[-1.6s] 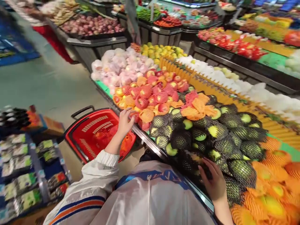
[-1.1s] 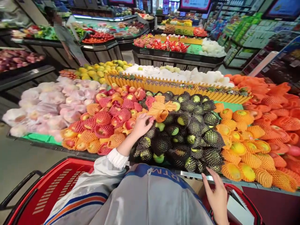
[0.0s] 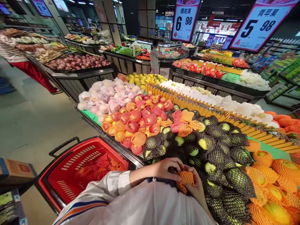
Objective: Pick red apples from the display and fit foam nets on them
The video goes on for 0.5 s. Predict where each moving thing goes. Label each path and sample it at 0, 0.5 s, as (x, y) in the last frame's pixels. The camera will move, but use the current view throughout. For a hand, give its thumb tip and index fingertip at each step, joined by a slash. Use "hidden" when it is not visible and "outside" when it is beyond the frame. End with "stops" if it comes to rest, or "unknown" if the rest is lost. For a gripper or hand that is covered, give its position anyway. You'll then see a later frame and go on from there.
left hand: (182, 180)/(180, 176) (181, 167)/(178, 167)
right hand: (183, 179)/(186, 173) (199, 177)/(202, 168)

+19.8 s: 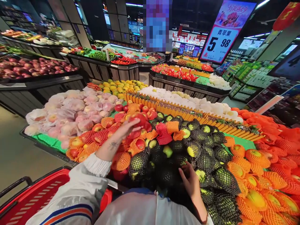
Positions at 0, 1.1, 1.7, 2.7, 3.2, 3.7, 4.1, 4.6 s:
red apple: hidden (165, 160) (174, 163) (179, 175) (178, 176) stops
orange foam net: (151, 134) (151, 134) (151, 134) (150, 133) (179, 150) (184, 179) (186, 184) (183, 171)
right hand: (180, 168)/(184, 162) (181, 171)/(183, 165) (175, 180)/(184, 165) (172, 179)/(181, 167) (172, 180)/(182, 168) (168, 180)/(175, 171) (171, 180)/(176, 168) (170, 181)/(178, 170)

